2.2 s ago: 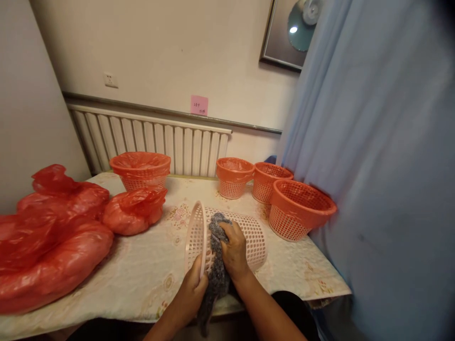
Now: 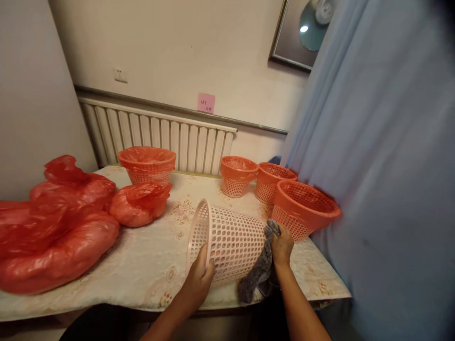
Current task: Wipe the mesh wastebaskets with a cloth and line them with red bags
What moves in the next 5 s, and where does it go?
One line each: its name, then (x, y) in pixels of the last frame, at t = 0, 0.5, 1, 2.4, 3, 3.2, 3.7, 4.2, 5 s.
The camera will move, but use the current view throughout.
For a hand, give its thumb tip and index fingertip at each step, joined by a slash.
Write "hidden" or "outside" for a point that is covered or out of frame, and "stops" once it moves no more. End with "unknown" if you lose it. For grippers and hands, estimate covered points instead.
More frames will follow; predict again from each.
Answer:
pale pink mesh wastebasket: (226, 242) (228, 238) (225, 240) (224, 247) (222, 248) (222, 249) (216, 246) (212, 247) (213, 244)
gray cleaning cloth: (262, 260) (224, 248) (221, 246) (224, 251) (260, 257) (257, 261) (223, 252) (238, 239) (256, 240)
left hand: (213, 257)/(214, 241) (214, 269)/(216, 248) (216, 270)/(217, 247) (218, 289)/(218, 265) (217, 297)/(222, 271) (217, 299)/(225, 273) (231, 294)/(239, 268) (188, 242)/(185, 224) (206, 228)/(204, 231)
right hand: (273, 230)/(271, 223) (227, 246)/(225, 232) (221, 228)/(219, 215) (226, 234)/(222, 221) (266, 224)/(266, 218) (265, 234)/(267, 226) (221, 248)/(231, 227) (240, 242)/(235, 227) (251, 242)/(259, 235)

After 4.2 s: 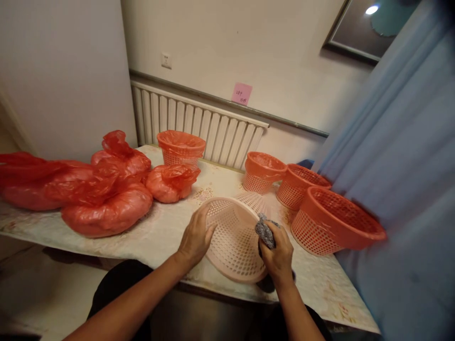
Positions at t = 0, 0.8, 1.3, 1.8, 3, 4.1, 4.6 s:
pale pink mesh wastebasket: (238, 235) (236, 232) (232, 230) (237, 233) (233, 235) (227, 234) (229, 236)
gray cleaning cloth: (265, 234) (279, 239) (274, 229) (261, 210) (263, 213) (271, 260) (256, 214)
left hand: (215, 224)/(214, 208) (233, 216)/(230, 218) (205, 214)/(200, 217) (227, 212)/(226, 208) (206, 218)/(203, 211) (204, 221)/(208, 220) (211, 219)/(214, 207)
right hand: (266, 237)/(264, 222) (273, 240)/(283, 235) (270, 231)/(276, 225) (264, 215)/(261, 203) (262, 217)/(263, 209) (264, 253)/(264, 254) (257, 218)/(260, 214)

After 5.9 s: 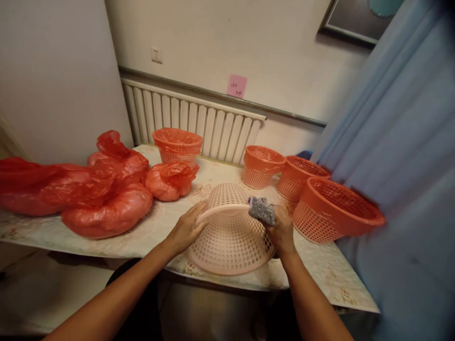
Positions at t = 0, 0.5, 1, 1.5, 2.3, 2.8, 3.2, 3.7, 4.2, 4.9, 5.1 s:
pale pink mesh wastebasket: (230, 230) (229, 229) (220, 228) (229, 231) (223, 230) (226, 230) (221, 229) (225, 229) stops
gray cleaning cloth: (262, 211) (267, 222) (268, 241) (246, 212) (272, 230) (254, 216) (266, 254) (307, 261) (228, 251) (246, 223) (230, 232)
left hand: (206, 221)/(209, 204) (211, 219)/(220, 209) (191, 224)/(191, 210) (212, 219)/(223, 208) (191, 226)/(192, 211) (199, 224)/(208, 211) (186, 229)/(192, 215) (191, 238)/(190, 225) (194, 257)/(195, 251) (195, 255)/(194, 235) (196, 253)/(196, 232)
right hand: (261, 215)/(263, 215) (263, 226)/(267, 225) (258, 240)/(261, 238) (252, 214)/(253, 214) (262, 232)/(265, 231) (258, 220)/(260, 225) (255, 251)/(258, 242) (314, 257)/(314, 254) (236, 248)/(238, 233) (247, 217)/(243, 212) (229, 214)/(222, 212)

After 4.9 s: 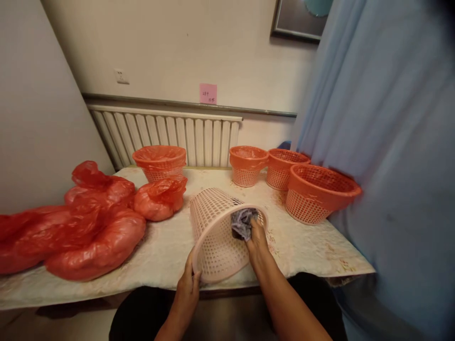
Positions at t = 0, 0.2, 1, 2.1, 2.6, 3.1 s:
pale pink mesh wastebasket: (224, 233) (226, 233) (234, 234) (246, 239) (255, 258) (246, 253)
gray cleaning cloth: (242, 224) (228, 237) (229, 253) (252, 230) hidden hidden
left hand: (198, 268)/(195, 248) (200, 266)/(195, 245) (205, 259)/(204, 239) (228, 236)/(230, 220) (221, 234)/(221, 214) (212, 221)/(212, 204)
right hand: (242, 217)/(237, 214) (224, 219)/(217, 218) (229, 256)/(226, 242) (257, 230)/(251, 227) unknown

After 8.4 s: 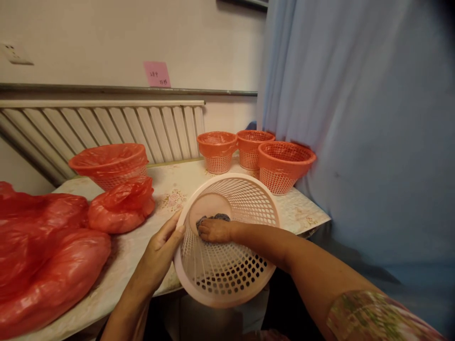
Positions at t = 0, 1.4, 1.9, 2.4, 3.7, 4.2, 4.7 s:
pale pink mesh wastebasket: (225, 239) (225, 238) (223, 239) (223, 239) (226, 236) (224, 229) (225, 229)
gray cleaning cloth: (213, 224) hidden (208, 219) (211, 218) hidden (201, 224) (216, 218)
left hand: (186, 225)/(185, 206) (185, 225)/(185, 206) (181, 226)/(181, 207) (180, 227)/(179, 208) (184, 227)/(182, 210) (182, 225)/(182, 208) (180, 232)/(180, 216)

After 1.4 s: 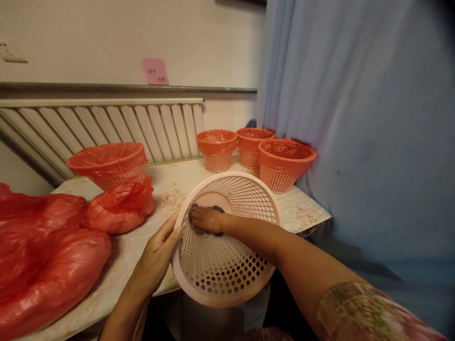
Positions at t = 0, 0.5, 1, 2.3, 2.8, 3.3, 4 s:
pale pink mesh wastebasket: (225, 238) (224, 238) (224, 238) (227, 235) (225, 228) (226, 228) (226, 220)
gray cleaning cloth: hidden (208, 218) (212, 217) hidden (201, 223) (216, 217) (243, 207)
left hand: (184, 225)/(185, 205) (181, 226)/(181, 206) (180, 227)/(179, 207) (183, 227)/(182, 209) (182, 225)/(182, 208) (180, 232)/(179, 215) (183, 228)/(182, 215)

